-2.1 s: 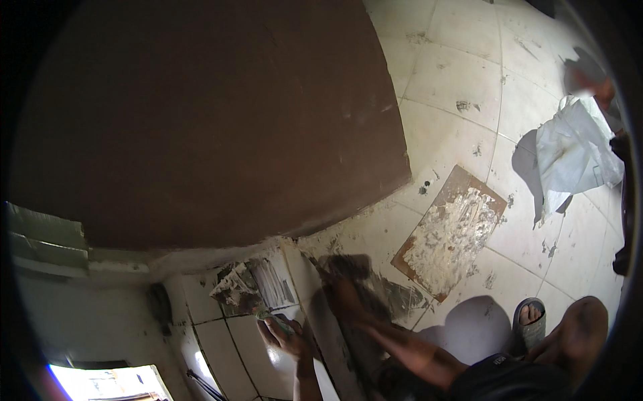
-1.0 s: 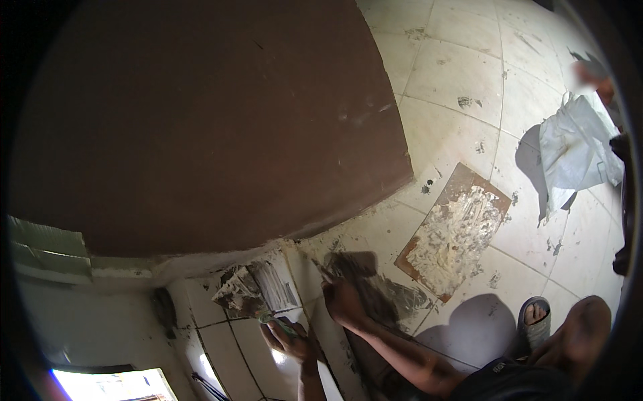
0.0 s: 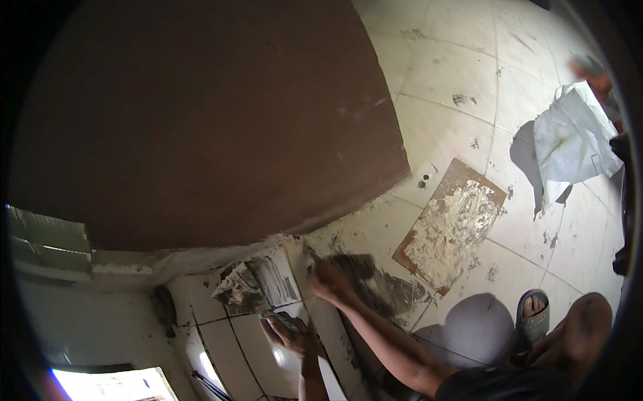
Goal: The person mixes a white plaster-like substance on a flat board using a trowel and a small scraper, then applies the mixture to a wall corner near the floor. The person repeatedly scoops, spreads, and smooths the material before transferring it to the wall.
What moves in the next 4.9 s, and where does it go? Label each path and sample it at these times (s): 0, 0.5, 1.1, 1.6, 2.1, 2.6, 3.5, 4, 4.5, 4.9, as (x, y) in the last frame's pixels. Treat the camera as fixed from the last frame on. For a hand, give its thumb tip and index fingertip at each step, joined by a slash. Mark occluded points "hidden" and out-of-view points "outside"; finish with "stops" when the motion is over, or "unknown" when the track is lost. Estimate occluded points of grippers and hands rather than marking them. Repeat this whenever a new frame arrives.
wide trowel with green handle: (255, 303) (253, 302) (248, 305) (253, 302) (393, 311) (408, 276) (408, 272) (411, 272) (426, 270) (421, 269)
small scraper with yellow handle: (309, 260) (306, 260) (320, 242) (493, 172) (464, 225) (457, 227) (463, 221) (471, 222) (464, 229) (471, 223)
left hand: (280, 319)/(264, 310) (271, 319)/(269, 308) (265, 317)/(267, 310) (263, 316)/(257, 307) (383, 318)/(382, 316) (393, 293)/(394, 287) (394, 288)/(389, 296) (394, 286)/(396, 290) (410, 283)/(415, 289) (406, 282)/(405, 284)
right hand: (308, 281)/(309, 262) (308, 278)/(310, 269) (338, 257)/(343, 246) (503, 167)/(502, 158) (474, 216)/(473, 206) (469, 224)/(472, 216) (471, 218)/(471, 210) (482, 219)/(478, 215) (476, 224)/(472, 219) (482, 221)/(479, 212)

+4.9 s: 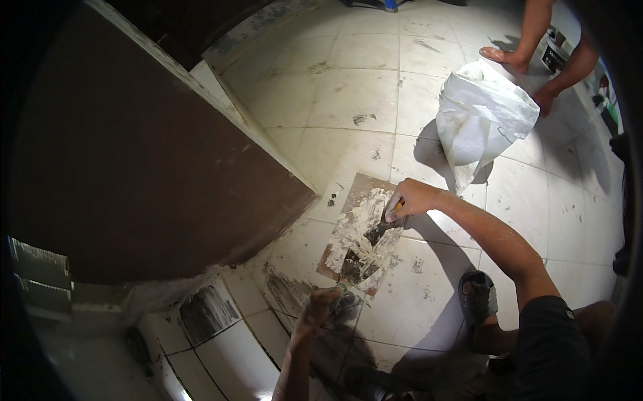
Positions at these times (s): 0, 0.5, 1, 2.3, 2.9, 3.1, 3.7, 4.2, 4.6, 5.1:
wide trowel with green handle: (348, 277) (340, 283) (336, 281) (326, 283) (334, 282) (328, 282) (190, 334) (199, 331) stops
small scraper with yellow handle: (383, 226) (386, 228) (375, 237) (382, 222) (381, 236) (380, 230) (267, 285) (255, 289) (261, 283) (251, 286)
left hand: (335, 290)/(337, 293) (324, 310)/(327, 297) (323, 296)/(325, 294) (317, 298)/(314, 302) (320, 303)/(319, 297) (317, 302)/(315, 295) (207, 343)/(212, 339) (214, 345)/(215, 337) (213, 342)/(215, 335) (213, 342)/(210, 334)
right hand: (392, 221)/(390, 215) (394, 223)/(395, 216) (384, 235)/(385, 226) (393, 219)/(395, 210) (389, 233)/(387, 228) (390, 226)/(391, 224) (272, 294)/(272, 291) (258, 304)/(261, 289) (267, 295)/(264, 294) (263, 304)/(261, 288)

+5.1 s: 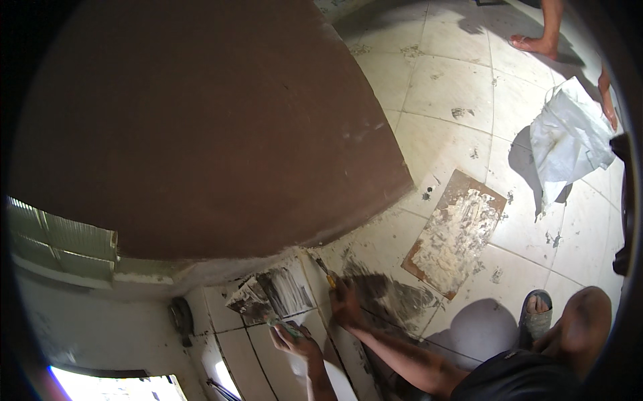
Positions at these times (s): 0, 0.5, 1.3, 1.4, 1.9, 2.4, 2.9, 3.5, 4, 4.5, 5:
small scraper with yellow handle: (325, 271) (328, 272) (331, 269) (332, 269) (334, 271) (327, 272) (329, 271) (326, 267) (318, 273) (331, 273) (341, 266)
right hand: (334, 291)/(335, 274) (334, 291)/(332, 275) (340, 285)/(338, 272) (340, 284)/(339, 271) (339, 286)/(338, 272) (331, 290)/(329, 275) (334, 287)/(332, 273) (325, 280)/(327, 276) (314, 288)/(321, 271) (322, 285)/(326, 270) (353, 283)/(348, 267)

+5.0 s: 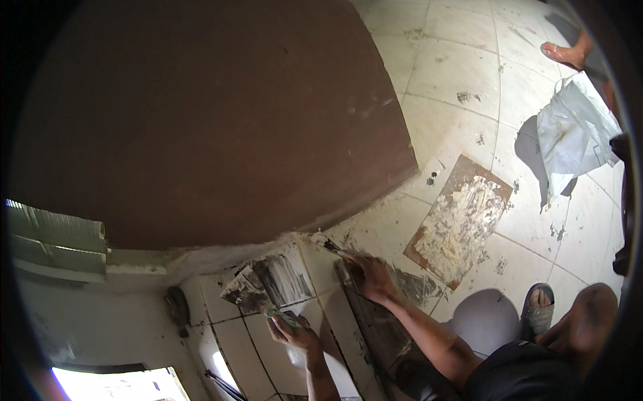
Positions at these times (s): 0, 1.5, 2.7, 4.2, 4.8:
wide trowel with green handle: (258, 299) (265, 304) (420, 271) stops
small scraper with yellow handle: (341, 253) (436, 217) (468, 223) (469, 231) (488, 221)
left hand: (273, 317)/(270, 305) (279, 319)/(289, 315) (408, 297)/(399, 302) (408, 304)/(405, 299) (413, 306)/(406, 289)
right hand: (354, 270)/(349, 253) (449, 201)/(460, 197) (476, 220)/(475, 208) (477, 227)/(478, 216) (499, 219)/(501, 214)

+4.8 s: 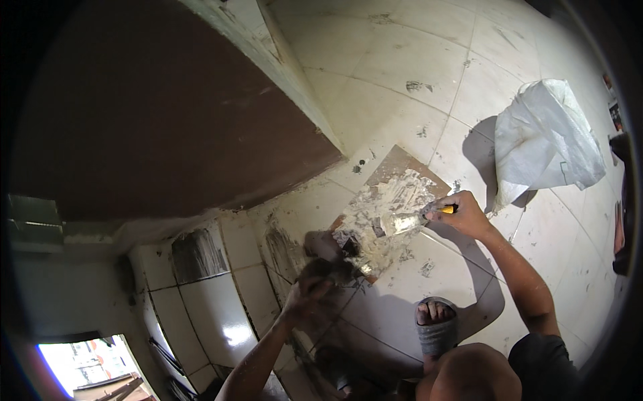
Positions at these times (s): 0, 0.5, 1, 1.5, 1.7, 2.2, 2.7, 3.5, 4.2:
wide trowel with green handle: (339, 263) (339, 257) (338, 259) (338, 260) (340, 264) (333, 259) (337, 260) (331, 264) (253, 308)
small scraper with yellow handle: (417, 219) (417, 226) (399, 238) (385, 240) (396, 235) (401, 199) (378, 216) (405, 221) (279, 239)
left hand: (330, 293)/(325, 275) (326, 283)/(318, 279) (329, 284)/(320, 280) (329, 285)/(320, 281) (328, 285)/(319, 282) (322, 281)/(310, 280) (322, 283)/(313, 282) (320, 287)/(314, 284) (242, 326)/(249, 327)
right hand: (429, 218)/(434, 214) (428, 226)/(434, 219) (405, 240)/(416, 232) (399, 246)/(405, 234) (406, 243)/(409, 229) (409, 199)/(412, 189) (383, 211)/(380, 197) (424, 221)/(428, 209) (289, 251)/(292, 243)

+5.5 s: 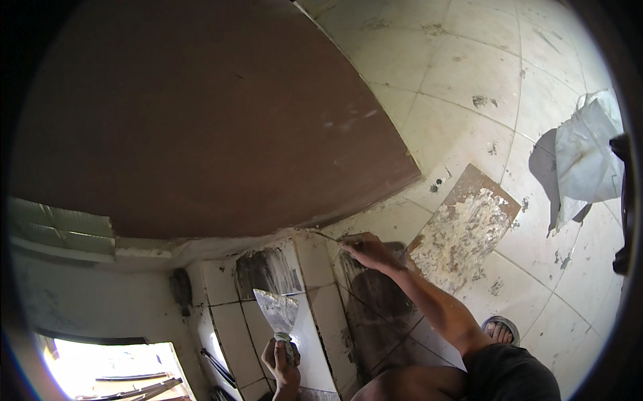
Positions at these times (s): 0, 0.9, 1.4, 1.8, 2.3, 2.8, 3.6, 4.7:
wide trowel with green handle: (279, 322) (276, 324) (272, 325) (270, 326) (272, 326) (266, 327) (265, 330) (264, 331)
small scraper with yellow handle: (336, 242) (332, 248) (333, 249) (332, 241) (321, 245) (325, 255) (323, 260) (327, 252)
left hand: (277, 340)/(289, 346) (274, 343)/(286, 349) (270, 345)/(283, 350) (269, 345)/(282, 350) (270, 345)/(283, 347) (265, 347)/(279, 348) stops
right hand: (341, 241)/(345, 245) (340, 252)/(342, 248) (341, 258)/(340, 253) (342, 241)/(341, 239) (336, 249)/(330, 257) (331, 255)/(322, 261) (329, 258)/(324, 267) (330, 256)/(331, 276)

